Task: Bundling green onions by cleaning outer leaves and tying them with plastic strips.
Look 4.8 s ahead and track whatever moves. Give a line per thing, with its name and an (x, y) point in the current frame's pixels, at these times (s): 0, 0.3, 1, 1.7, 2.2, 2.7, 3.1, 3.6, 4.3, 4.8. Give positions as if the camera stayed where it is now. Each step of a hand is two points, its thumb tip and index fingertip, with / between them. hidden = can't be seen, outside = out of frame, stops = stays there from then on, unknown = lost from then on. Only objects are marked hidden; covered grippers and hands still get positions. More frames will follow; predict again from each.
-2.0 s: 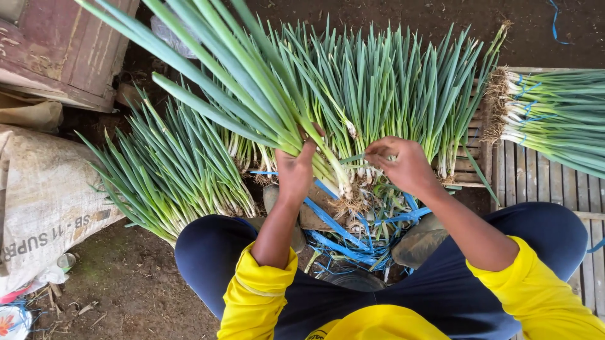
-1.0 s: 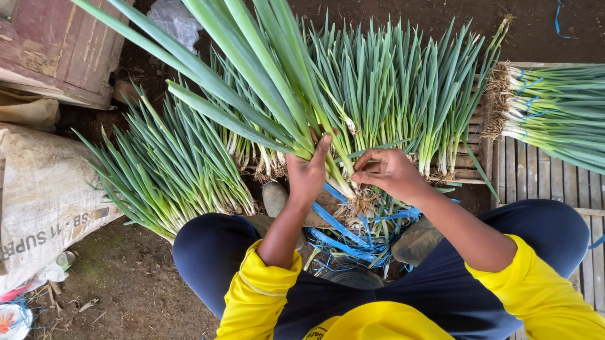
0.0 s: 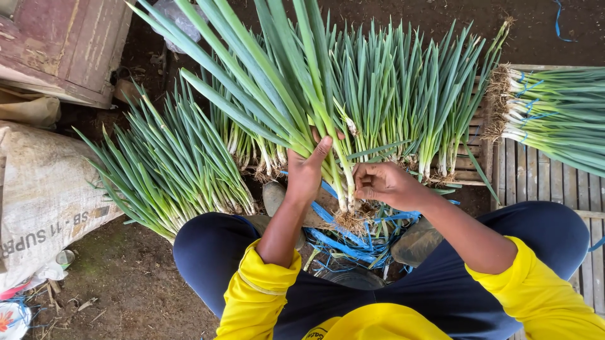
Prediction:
bunch of green onions: (291, 106) (280, 105) (289, 107) (290, 105) (258, 99) (284, 109) (299, 113) (295, 110) (268, 101) (300, 108)
left hand: (327, 136)/(327, 136) (320, 137)/(316, 121) (320, 141)/(321, 143) (319, 141)/(322, 159) (305, 125)/(309, 141) (332, 139)/(331, 144) (335, 139)/(330, 124) (325, 140)/(325, 131) (309, 139)/(310, 155) (329, 139)/(334, 131)
right hand: (358, 195)/(358, 192) (358, 189)/(355, 179) (356, 193)/(354, 192) (352, 199)/(349, 200) (372, 180)/(384, 190) (353, 184)/(354, 173) (355, 184)/(356, 177) (353, 194)/(355, 193) (365, 167)/(360, 162) (354, 198)/(342, 199)

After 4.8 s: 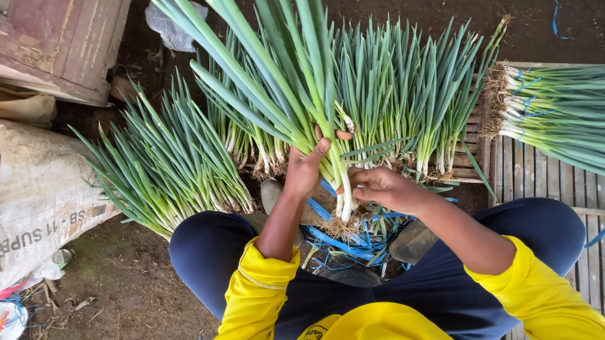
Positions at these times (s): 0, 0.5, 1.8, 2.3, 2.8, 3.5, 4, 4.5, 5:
bunch of green onions: (297, 106) (297, 107) (293, 113) (252, 111) (275, 101) (308, 102) (305, 100) (306, 101) (306, 107)
left hand: (326, 136)/(331, 128) (329, 142)/(332, 132) (318, 132)/(323, 129) (282, 122)/(290, 122) (313, 130)/(316, 127) (307, 138)/(314, 130) (318, 137)/(313, 135) (312, 142)/(313, 144) (332, 142)/(328, 149)
right hand: (351, 195)/(339, 197) (352, 199)/(344, 200) (341, 209)/(340, 206) (350, 232)/(348, 237) (357, 173)/(355, 153) (358, 173)/(362, 154) (354, 179)/(357, 161) (362, 178)/(343, 168) (360, 163)/(361, 152)

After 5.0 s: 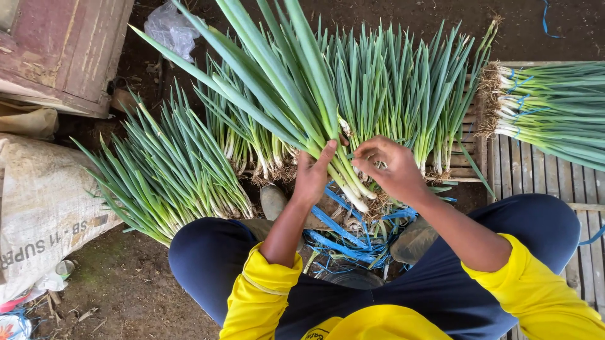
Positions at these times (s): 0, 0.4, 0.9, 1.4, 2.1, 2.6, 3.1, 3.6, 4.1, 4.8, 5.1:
bunch of green onions: (301, 111) (311, 116) (313, 117) (308, 115) (298, 116) (299, 118) (275, 118) (270, 122) (251, 122) (284, 114) (291, 111)
left hand: (327, 145)/(324, 152) (344, 156)/(347, 141) (337, 169)/(339, 158) (343, 153)/(332, 157) (325, 150)/(320, 150) (321, 152)/(313, 140) (325, 146)/(311, 129) (326, 143)/(307, 126) (300, 135)/(278, 126) (332, 144)/(301, 150) (337, 144)/(301, 136)
right hand: (355, 165)/(356, 154) (353, 164)/(358, 160) (359, 160)/(357, 163) (365, 155)/(359, 159) (353, 176)/(353, 162) (365, 163)/(359, 151) (345, 179)/(356, 157) (353, 166)/(353, 164) (354, 170)/(353, 167) (349, 180)/(348, 179) (359, 167)/(356, 163)

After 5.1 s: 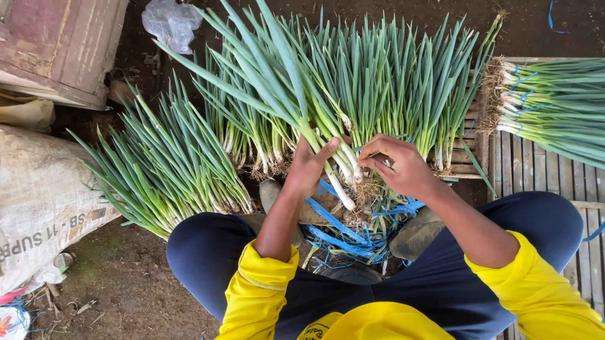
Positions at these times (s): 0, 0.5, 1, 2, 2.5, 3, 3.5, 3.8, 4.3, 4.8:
bunch of green onions: (293, 104) (315, 108) (301, 101) (310, 103) (308, 105) (302, 103) (308, 105) (320, 104) (299, 104) (305, 101)
left hand: (339, 138)/(303, 130) (346, 141)/(325, 119) (342, 129)/(314, 124) (323, 142)/(325, 144) (325, 137)/(308, 135) (332, 135)/(302, 132) (328, 143)/(305, 134) (332, 146)/(334, 130) (317, 136)/(328, 134) (315, 142)/(309, 133)
right hand: (361, 162)/(359, 158) (351, 192)/(348, 183) (336, 253)/(347, 256) (350, 171)/(359, 151) (339, 187)/(349, 160) (357, 169)/(353, 156) (361, 161)/(356, 145) (357, 165)/(358, 153) (395, 139)/(387, 127) (336, 184)/(340, 159)

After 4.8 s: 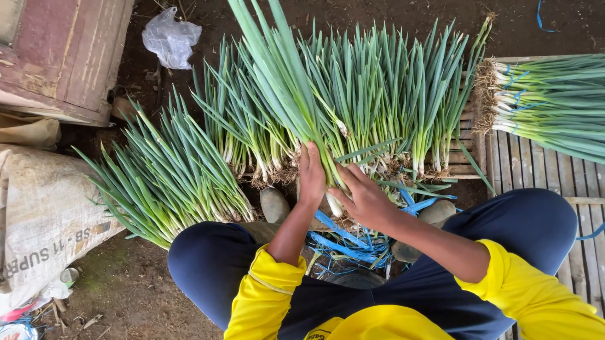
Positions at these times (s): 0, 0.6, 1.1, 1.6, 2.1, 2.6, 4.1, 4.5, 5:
bunch of green onions: (298, 109) (283, 120) (274, 121) (270, 118) (269, 121) (265, 124) (249, 126) (262, 137) (254, 123)
left hand: (309, 148)/(304, 140) (327, 166)/(328, 153) (327, 168)/(331, 163) (323, 170)/(326, 163) (325, 170)/(322, 158) (323, 167)/(321, 157) (304, 157)/(303, 159) (292, 147)/(289, 152) (306, 142)/(298, 141)
right hand: (331, 189)/(334, 164) (344, 193)/(341, 182) (344, 183)/(345, 182) (348, 177)/(345, 178) (343, 184)/(344, 181) (341, 187)/(340, 180) (346, 182)/(346, 182) (359, 171)/(357, 175) (362, 151)/(357, 142)

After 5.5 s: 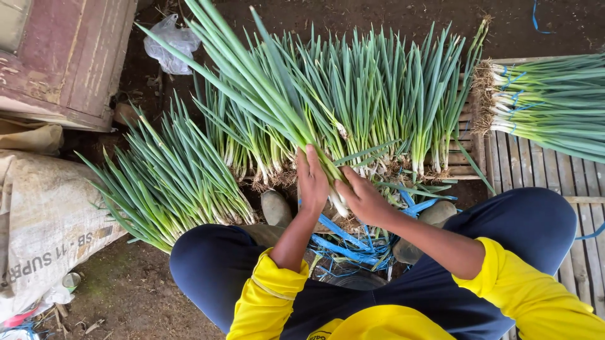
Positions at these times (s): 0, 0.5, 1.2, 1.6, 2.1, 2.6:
bunch of green onions: (284, 113) (305, 116) (297, 115) (302, 117) (299, 114) (288, 113)
left hand: (310, 147)/(300, 147) (322, 143)/(301, 145) (318, 155)/(307, 148) (331, 157)/(309, 146) stops
right hand: (339, 184)/(335, 179) (354, 163)/(343, 170) (335, 181)/(339, 174) (328, 199)/(342, 174) (324, 231)/(337, 179) (339, 220)/(338, 176)

